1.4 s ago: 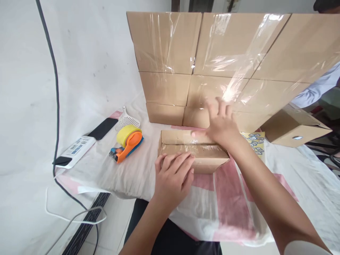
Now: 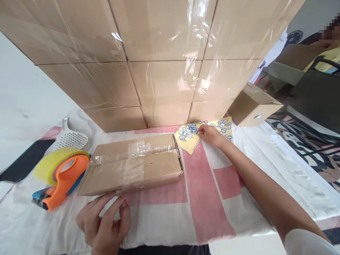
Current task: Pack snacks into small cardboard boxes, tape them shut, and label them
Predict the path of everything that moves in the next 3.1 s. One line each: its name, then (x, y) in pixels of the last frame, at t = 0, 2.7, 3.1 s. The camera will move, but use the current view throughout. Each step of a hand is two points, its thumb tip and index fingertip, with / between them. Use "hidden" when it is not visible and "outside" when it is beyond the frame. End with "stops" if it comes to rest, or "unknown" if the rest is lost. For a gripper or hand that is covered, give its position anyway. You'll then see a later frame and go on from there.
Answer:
left hand: (122, 198)/(123, 199) (143, 189)/(142, 165) (139, 182)/(137, 156)
right hand: (201, 134)/(198, 133) (172, 191)/(168, 137) (166, 196)/(162, 149)

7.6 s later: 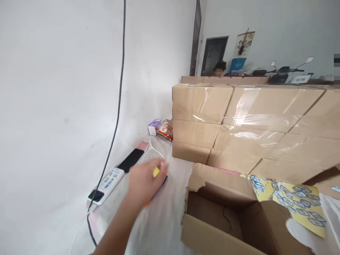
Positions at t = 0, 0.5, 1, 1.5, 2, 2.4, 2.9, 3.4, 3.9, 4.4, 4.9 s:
small brown cardboard box: hidden hidden hidden (231, 231) (226, 235) (238, 225) (231, 221) (235, 232) stops
purple packet: (154, 127) (160, 122) (177, 151) (221, 223) (221, 223) hidden hidden hidden hidden hidden hidden
orange tape dispenser with yellow tape: (158, 178) (158, 178) (158, 178) (158, 178) (158, 178) (158, 178) (157, 180) (144, 197) (147, 250) (148, 238) (144, 234)
left hand: (165, 163)/(162, 165) (164, 125)/(161, 123) unknown

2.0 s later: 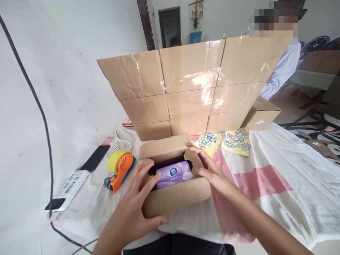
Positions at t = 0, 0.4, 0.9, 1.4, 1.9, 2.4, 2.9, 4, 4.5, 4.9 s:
small brown cardboard box: (174, 178) (178, 167) (177, 168) (181, 172) stops
orange tape dispenser with yellow tape: (120, 169) (120, 169) (121, 165) (109, 183) (107, 220) (120, 214) (114, 212) (115, 211) (116, 211) (119, 207)
left hand: (163, 211)/(162, 174) (154, 169)/(153, 153) (128, 169)/(111, 160) (114, 194)/(91, 189) (100, 244)/(93, 234) (115, 233)/(121, 236) (114, 243)/(118, 236) outside outside outside
right hand: (194, 166)/(189, 151) (204, 160)/(191, 159) (201, 166)/(193, 145) outside/(148, 237) (109, 197)/(89, 214) (118, 187)/(117, 206) (113, 189)/(118, 205) (110, 183)/(118, 200) (112, 181)/(121, 197) (116, 181)/(119, 197)

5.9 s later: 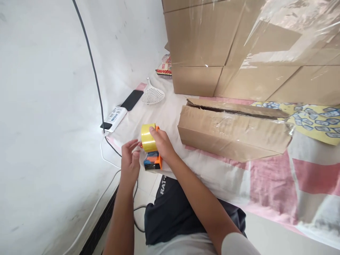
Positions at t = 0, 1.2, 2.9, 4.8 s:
orange tape dispenser with yellow tape: hidden (149, 146) (153, 112) (157, 113)
left hand: (138, 152)/(136, 142) (154, 183)/(156, 185) (143, 168)/(148, 169) (193, 152)/(193, 140)

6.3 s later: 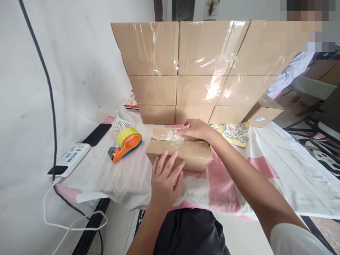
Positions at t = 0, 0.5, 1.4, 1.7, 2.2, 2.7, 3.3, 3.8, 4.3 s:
small brown cardboard box: (179, 149) (178, 145) (173, 142) (173, 142) (173, 142) (173, 142) (172, 142) (171, 140) (174, 142)
yellow sheet of blue-edged labels: (235, 134) (235, 134) (231, 137) (232, 126) (231, 137) stops
small blue-edged label: hidden hidden hidden hidden hidden (237, 128) (209, 142) hidden hidden
left hand: (177, 170)/(183, 160) (183, 178)/(184, 162) (182, 176)/(183, 168) (181, 177)/(183, 170) (231, 169)/(234, 163) (236, 151)/(232, 140) (165, 139)/(162, 130) (161, 139)/(160, 130) (159, 145)/(160, 134)
right hand: (173, 132)/(183, 129) (196, 157)/(206, 127) (228, 131)/(227, 132) (237, 127)/(234, 128) (227, 134)/(226, 135) (236, 127)/(234, 128) (208, 144)/(208, 145) (200, 154)/(198, 137) (196, 158)/(199, 141)

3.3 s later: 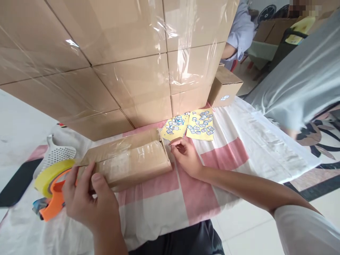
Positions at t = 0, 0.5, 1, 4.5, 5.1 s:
orange tape dispenser with yellow tape: (54, 187) (54, 187) (54, 187) (60, 186) (95, 166)
left hand: (99, 172)/(92, 160) (95, 173)/(91, 160) (91, 184)/(86, 168) (55, 209)/(46, 197) (98, 184)/(91, 178)
right hand: (170, 148)/(170, 149) (165, 163)/(158, 142) (157, 175)/(156, 150) (190, 169)/(187, 156) (90, 181)/(95, 163)

